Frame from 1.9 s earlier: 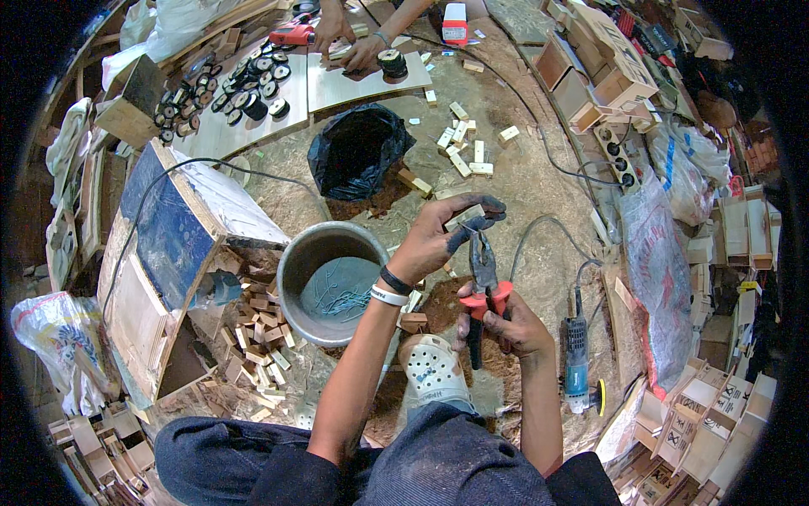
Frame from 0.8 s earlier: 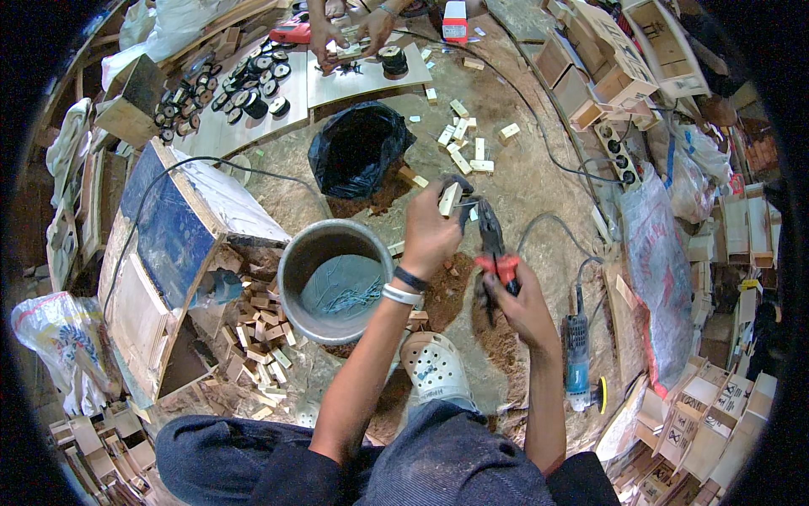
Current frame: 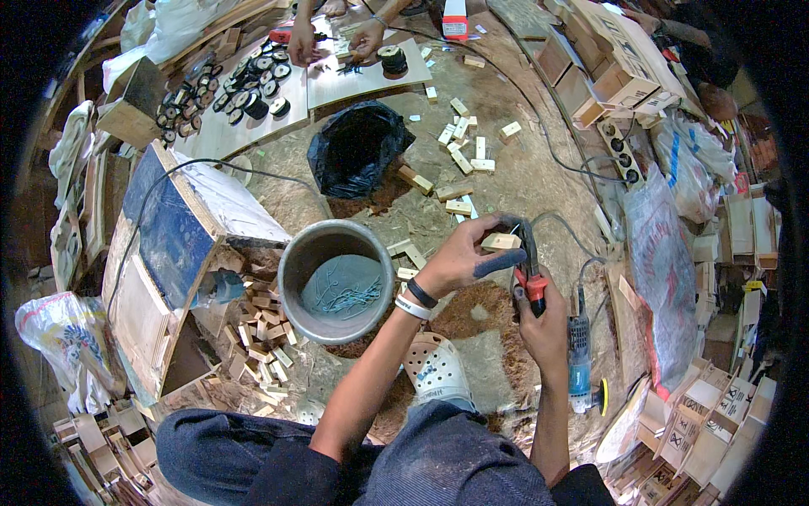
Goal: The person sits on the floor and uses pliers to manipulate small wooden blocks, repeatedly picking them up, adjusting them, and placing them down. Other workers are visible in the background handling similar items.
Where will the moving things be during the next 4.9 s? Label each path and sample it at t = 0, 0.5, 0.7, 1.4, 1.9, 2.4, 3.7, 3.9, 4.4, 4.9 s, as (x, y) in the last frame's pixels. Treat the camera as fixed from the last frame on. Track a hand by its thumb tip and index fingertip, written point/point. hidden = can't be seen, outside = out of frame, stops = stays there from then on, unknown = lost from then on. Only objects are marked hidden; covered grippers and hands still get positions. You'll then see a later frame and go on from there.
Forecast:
red-handled pliers: (531, 275) (530, 268) (535, 263) (537, 263) (533, 271) (531, 270) (534, 278) (527, 277) (506, 285) (501, 290)
small wooden block: (502, 240) (506, 227) (513, 236) (521, 240) (519, 243) (517, 246) (440, 103) stops
small wooden block: (458, 207) (458, 207) (458, 207) (458, 207) (458, 207) (458, 207) (463, 204) (464, 204) (460, 215) (475, 207)
left hand: (518, 254)/(521, 226) (510, 242)/(513, 215) (512, 251)/(519, 220) (516, 252)/(525, 219) (497, 247)/(519, 220) (502, 254)/(522, 224) (453, 206)/(457, 188) (452, 211)/(455, 199) (480, 229)/(475, 216) (491, 217)/(485, 201)
right hand: (519, 292)/(525, 266) (516, 288)/(528, 256) (524, 281)/(537, 248) (518, 272)/(529, 252) (518, 281)/(533, 257) (519, 279)/(527, 253) (519, 289)/(522, 277) (515, 289)/(516, 277) (498, 304)/(496, 291) (495, 315)/(487, 292)

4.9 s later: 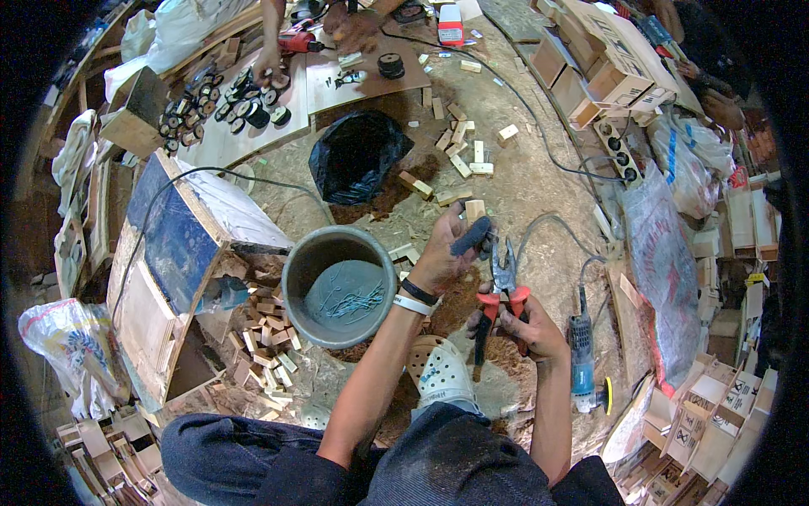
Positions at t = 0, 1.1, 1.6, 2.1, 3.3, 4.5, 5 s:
red-handled pliers: (502, 291) (503, 294) (504, 257) (506, 264) (530, 273) (507, 274) (488, 276)
small wooden block: (474, 210) (479, 209) (469, 203) (469, 201) (476, 203) (474, 112) (474, 112)
left hand: (490, 219)/(484, 204) (490, 218)/(489, 202) (475, 212)/(458, 189) (480, 212)/(479, 197) (480, 218)/(468, 200) (446, 227)/(450, 230) (456, 228)/(460, 229)
right hand: (496, 316)/(488, 293) (492, 320)/(482, 296) (498, 277)/(505, 245) (496, 284)/(504, 252) (517, 281)/(522, 270) (495, 284)/(498, 272) (479, 291)/(481, 271)

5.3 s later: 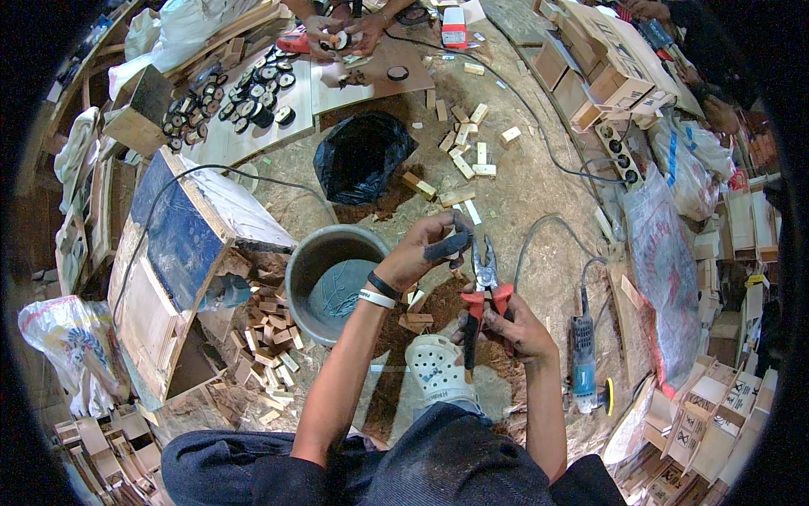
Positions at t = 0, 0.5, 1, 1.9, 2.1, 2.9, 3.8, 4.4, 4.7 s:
red-handled pliers: (485, 290) (492, 296) (483, 259) (491, 256) (489, 253) (515, 263) (509, 270) (506, 271) (498, 273)
small wooden block: (451, 248) (459, 260) (463, 241) (469, 212) (469, 213) (463, 216) hidden hidden hidden
small wooden block: hidden hidden hidden (405, 272) (405, 272) (405, 272) (424, 241) (435, 224) (436, 209)
left hand: (465, 240)/(471, 235) (471, 249)/(475, 243) (456, 217)/(453, 200) (465, 228)/(470, 193) (464, 232)/(468, 195) (458, 233)/(462, 194) (411, 281)/(416, 273) (431, 184)/(441, 210) (434, 179)/(446, 197)
right hand: (481, 313)/(470, 292) (490, 323)/(472, 298) (476, 273)/(484, 241) (482, 274)/(492, 243) (480, 273)/(488, 245) (503, 272)/(506, 258) (497, 280)/(498, 267) (495, 281)/(495, 268) (485, 282)/(489, 266)

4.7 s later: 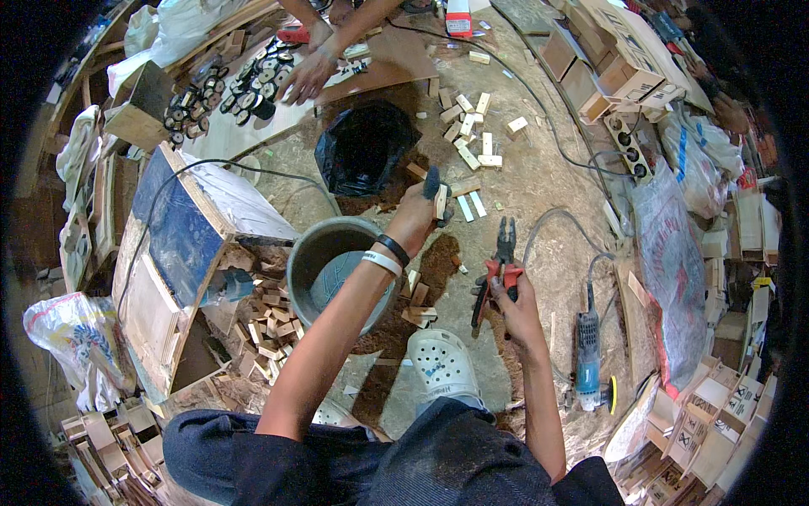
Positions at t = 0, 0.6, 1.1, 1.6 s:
red-handled pliers: (503, 267) (484, 277) (487, 276) (502, 241)
small wooden block: (440, 201) (452, 223) (458, 223) (475, 206)
left hand: (438, 171)/(451, 189) (455, 187)/(455, 212) (462, 189)/(460, 213) (473, 188)/(475, 194)
right hand: (490, 277)/(494, 260) (478, 299)/(466, 275) (490, 297)/(466, 275) (494, 262)/(499, 233)

